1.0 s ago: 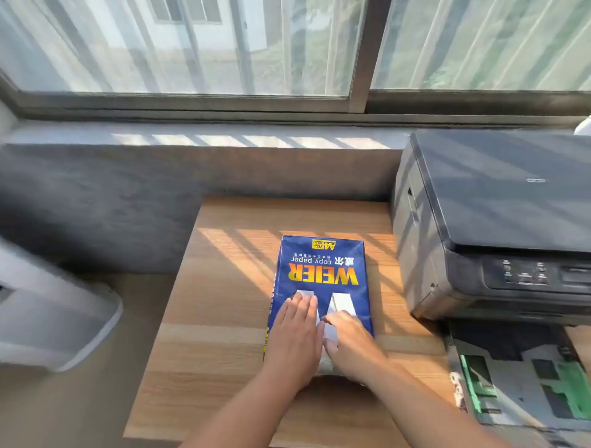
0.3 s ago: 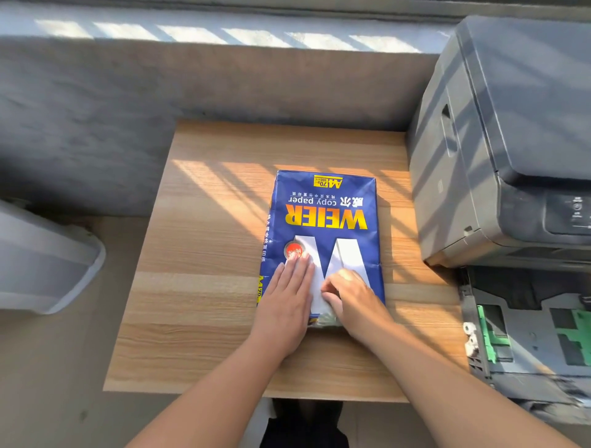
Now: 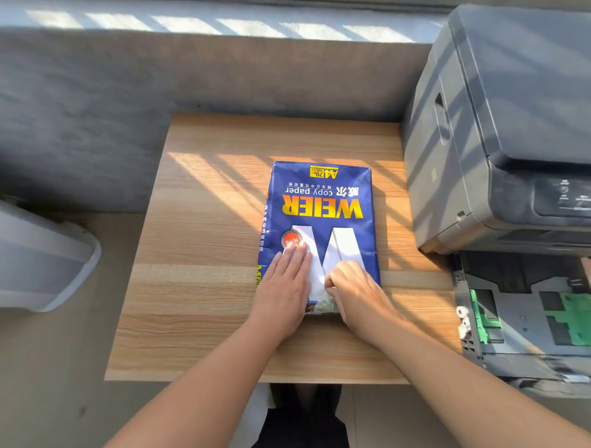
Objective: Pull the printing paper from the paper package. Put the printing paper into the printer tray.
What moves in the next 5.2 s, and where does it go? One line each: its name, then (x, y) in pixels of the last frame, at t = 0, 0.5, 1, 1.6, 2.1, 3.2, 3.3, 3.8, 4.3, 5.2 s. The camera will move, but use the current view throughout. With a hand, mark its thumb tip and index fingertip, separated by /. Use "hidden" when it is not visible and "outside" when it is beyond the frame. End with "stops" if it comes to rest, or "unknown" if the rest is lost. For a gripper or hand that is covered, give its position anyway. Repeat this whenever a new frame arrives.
stack of white printing paper: hidden hidden hidden hidden hidden (324, 348) (325, 345) (327, 361) (355, 436) outside
left hand: (306, 279)/(305, 253) (306, 283)/(303, 252) (307, 290)/(301, 256) (306, 292)/(299, 258) (302, 295)/(295, 260) (271, 334)/(267, 312) (275, 335)/(264, 314) (276, 353)/(257, 322) outside/(286, 414) (548, 426)/(518, 369)
right hand: (337, 291)/(336, 292) (335, 376)/(327, 364) (368, 320)/(371, 312) (362, 318)/(369, 306) (368, 306)/(372, 305) (364, 334)/(358, 331) (360, 314)/(356, 321) (371, 340)/(374, 311) (416, 430)/(399, 382) outside

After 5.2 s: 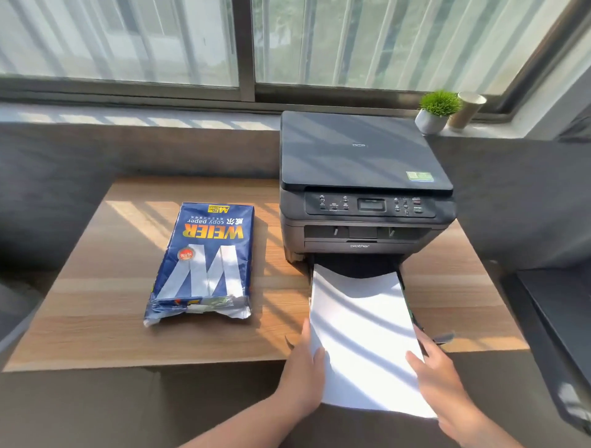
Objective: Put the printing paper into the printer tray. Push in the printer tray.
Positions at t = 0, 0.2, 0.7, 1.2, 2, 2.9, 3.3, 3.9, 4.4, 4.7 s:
stack of white printing paper: (363, 339) (374, 318) (389, 303) (387, 299) (373, 278) (378, 273) stops
black printer tray with green guides: (360, 309) (360, 309) (360, 309) (360, 309) (360, 309) (360, 309) (360, 309) (360, 309) (360, 309) (359, 296)
left hand: (319, 346)/(309, 314) (329, 330)/(314, 306) (339, 328)/(320, 304) (337, 323)/(325, 312) (335, 328)/(329, 318) (326, 304)/(319, 299) (326, 309)/(325, 303) (321, 314)/(327, 297) (361, 370)/(357, 373) (349, 345)/(349, 338)
right hand: (408, 353)/(408, 326) (417, 337)/(412, 311) (415, 327)/(411, 306) (411, 319)/(409, 303) (394, 293)/(394, 279) (408, 309)/(408, 304) (407, 306)/(405, 308) (404, 307)/(401, 308) (403, 366)/(395, 363) (396, 352)/(388, 339)

